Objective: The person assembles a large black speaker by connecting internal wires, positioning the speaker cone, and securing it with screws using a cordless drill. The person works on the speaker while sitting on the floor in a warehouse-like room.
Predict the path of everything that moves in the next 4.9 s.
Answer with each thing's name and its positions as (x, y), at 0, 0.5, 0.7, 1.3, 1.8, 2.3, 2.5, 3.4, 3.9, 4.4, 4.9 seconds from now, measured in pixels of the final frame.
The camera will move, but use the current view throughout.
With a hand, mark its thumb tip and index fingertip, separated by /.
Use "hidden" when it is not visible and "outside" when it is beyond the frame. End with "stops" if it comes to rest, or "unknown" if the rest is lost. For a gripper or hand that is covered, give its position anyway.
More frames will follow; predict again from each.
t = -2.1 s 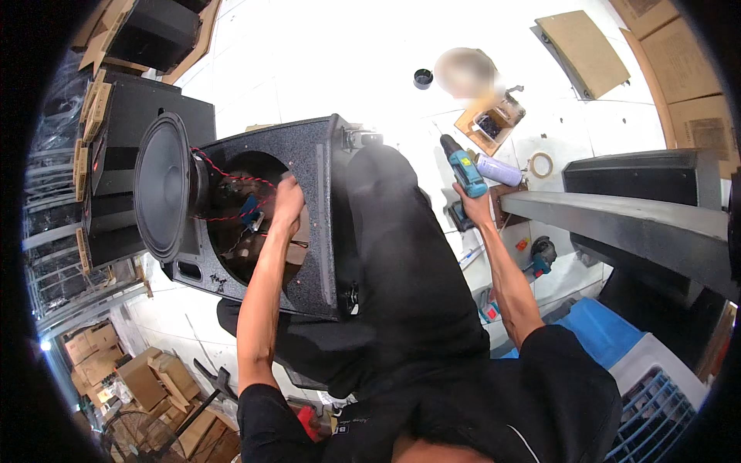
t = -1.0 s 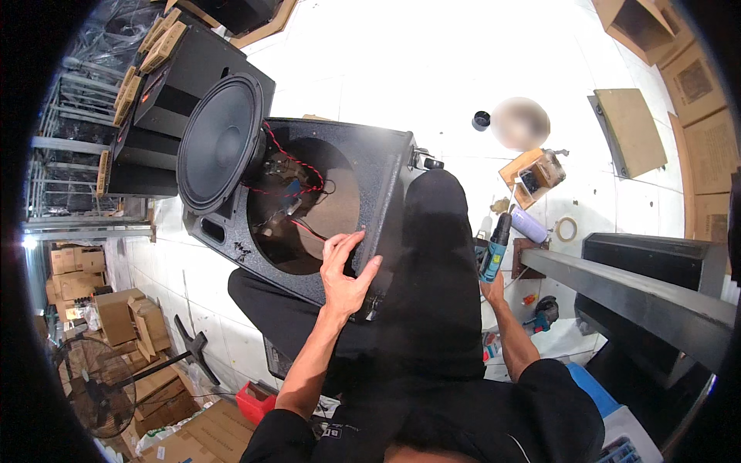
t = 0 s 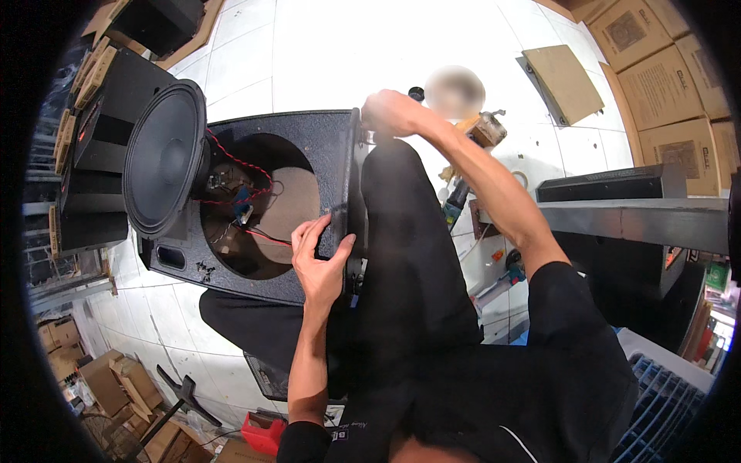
left hand: (348, 240)/(329, 220) (352, 238)/(333, 220) (353, 237)/(334, 218) (349, 234)/(332, 217) (346, 232)/(329, 213) (346, 234)/(327, 215) (342, 235)/(325, 218) (335, 235)/(319, 218) (336, 234)/(318, 217) (330, 237)/(313, 218) (327, 247)/(312, 228)
right hand: (371, 126)/(373, 122) (375, 125)/(376, 123) (376, 124)/(383, 121) (462, 116)/(462, 116) (488, 146)/(486, 146) (482, 171)/(483, 174) (472, 203)/(471, 206) (474, 209)/(475, 210) (468, 225)/(471, 225) (430, 211)/(454, 205) (447, 191)/(459, 183)

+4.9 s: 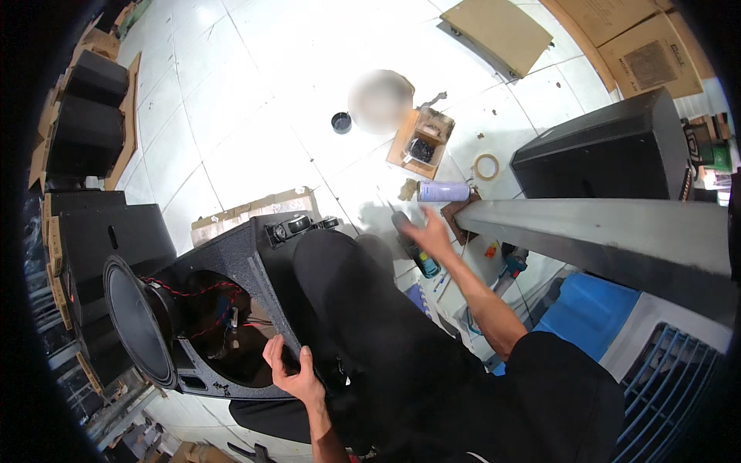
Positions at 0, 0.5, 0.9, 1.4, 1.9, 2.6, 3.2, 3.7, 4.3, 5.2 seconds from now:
small cardboard box of screws: (421, 142) (421, 145) (405, 160) (397, 164) (397, 161) (393, 171) (393, 171) (393, 171) (393, 171) hidden
left hand: (302, 349)/(282, 336) (309, 365)/(282, 350) (305, 363)/(278, 350) (297, 363)/(270, 349) (306, 354)/(283, 342) (314, 334)/(288, 323) (314, 331)/(288, 321) (313, 326)/(289, 316) (284, 346)/(275, 340) (144, 353)/(147, 339)
right hand: (408, 221)/(420, 204) (432, 142)/(436, 141) (414, 156)/(418, 155) (416, 154)/(414, 154) (415, 145)/(420, 141) (376, 177)/(375, 175) (378, 179)/(378, 181) (388, 172)/(388, 176) (374, 168)/(372, 166) (136, 255)/(155, 254)

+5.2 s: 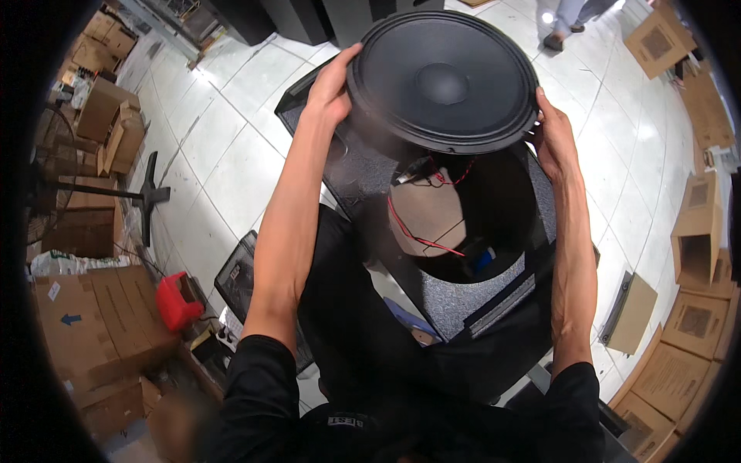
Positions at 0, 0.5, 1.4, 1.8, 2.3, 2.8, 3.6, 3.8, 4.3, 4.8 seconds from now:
round black speaker cone: (441, 83) (470, 88) (469, 207) (476, 213) (472, 212) (468, 205) (466, 201) (466, 201) (480, 213) (487, 211)
left hand: (355, 45)/(369, 52) (377, 37)/(391, 37) (395, 162)/(406, 163) (401, 189)/(401, 185) (404, 195)/(387, 182) (407, 188)/(389, 181) (406, 192)/(395, 189) (410, 193)/(394, 189) (390, 155)/(381, 153) (370, 125)/(365, 123)
right hand: (539, 90)/(519, 100) (582, 112)/(568, 112) (558, 248)/(558, 244) (566, 253)/(571, 248) (565, 249)/(568, 246) (559, 241)/(552, 236) (552, 239)/(546, 243) (551, 243)/(546, 244) (560, 237)/(556, 237) (561, 235)/(568, 239)

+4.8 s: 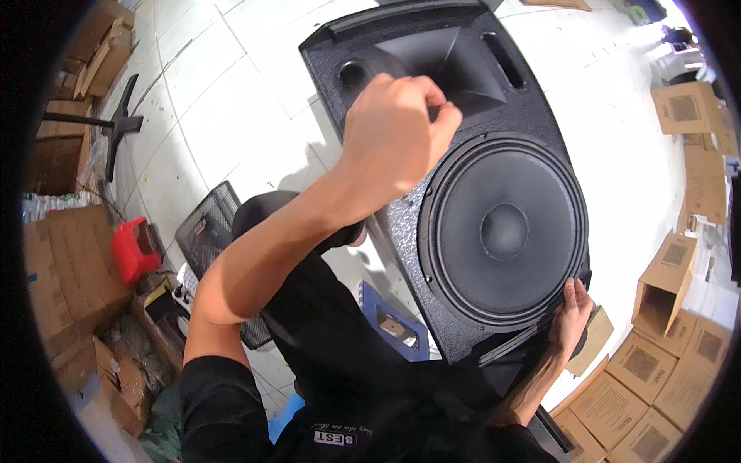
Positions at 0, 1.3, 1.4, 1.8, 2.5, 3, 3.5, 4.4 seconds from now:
round black speaker cone: (504, 230) (492, 232) (492, 232) (491, 232) (487, 240) (478, 249) (487, 242) (489, 245)
left hand: (441, 113)/(430, 106) (468, 168)/(454, 138) (463, 164)/(453, 140) (463, 164)/(451, 139) (469, 190)/(451, 147) (493, 126)/(481, 121) (529, 137)/(509, 143) (526, 140)/(506, 146)
right hand: (572, 279)/(572, 280) (558, 286)/(559, 293) (557, 284)/(558, 291) (553, 281)/(556, 293) (552, 288)/(559, 291) (553, 286)/(561, 287) (561, 285)/(558, 289) (565, 285)/(560, 298)

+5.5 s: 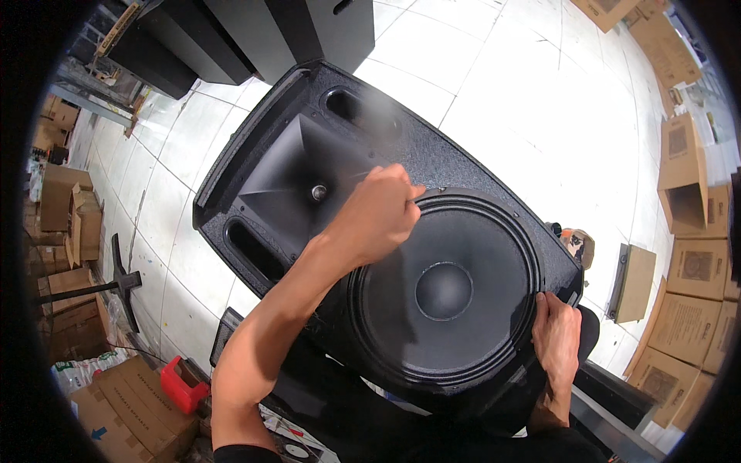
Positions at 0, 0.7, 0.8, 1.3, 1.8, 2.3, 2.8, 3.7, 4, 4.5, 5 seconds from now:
teal cordless drill: hidden hidden hidden hidden hidden (510, 339) (553, 369) outside outside (585, 372) (574, 357)
left hand: (408, 204)/(418, 188) (409, 206)/(416, 187) (408, 206)/(416, 185) (394, 203)/(407, 177) (358, 177)/(366, 152) (304, 259)/(301, 229) (485, 430)/(506, 427) outside outside/(548, 459) (299, 293)/(290, 276) (315, 285)/(306, 265)
right hand: (543, 296)/(545, 306) (562, 291)/(561, 297) (569, 287)/(567, 295) (612, 279)/(598, 277) (622, 347)/(608, 342) (492, 348)/(522, 346) (538, 377)/(557, 372) outside/(573, 442) outside/(538, 420) (614, 381)/(588, 355) (606, 356)/(581, 328)

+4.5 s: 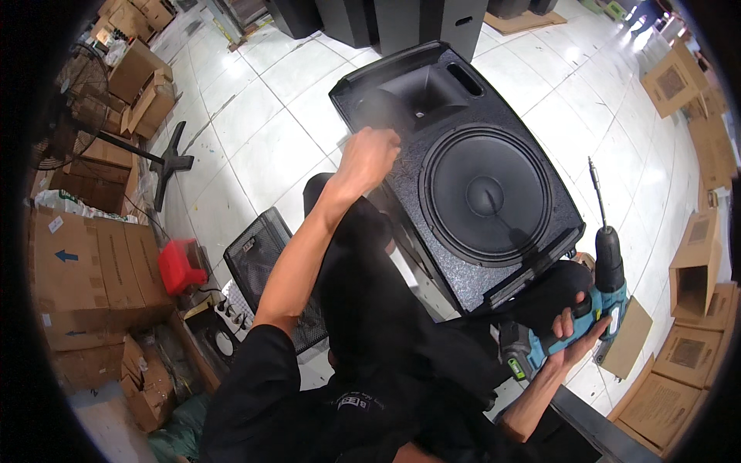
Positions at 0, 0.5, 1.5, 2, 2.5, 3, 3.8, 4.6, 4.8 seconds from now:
teal cordless drill: (585, 307) (575, 303) (569, 298) (570, 296) (569, 305) (569, 291) (568, 291) (582, 97) (559, 72)
small black screw: hidden hidden hidden hidden hidden (455, 158) (458, 167) (466, 124) hidden
left hand: (397, 151)/(394, 141) (401, 163)/(399, 150) (388, 171)/(390, 161) (388, 167)/(388, 161) (397, 147)/(397, 143) (449, 156)/(454, 151) (449, 165)/(456, 162) (454, 123)/(466, 119) (442, 121)/(462, 117)
right hand: (611, 322)/(588, 289) (602, 310)/(582, 275) (589, 307)/(568, 278) (588, 305)/(567, 278) (597, 305)/(574, 278) (577, 303)/(558, 279) (570, 298)/(556, 276) (560, 92)/(574, 100) (527, 68)/(544, 74)

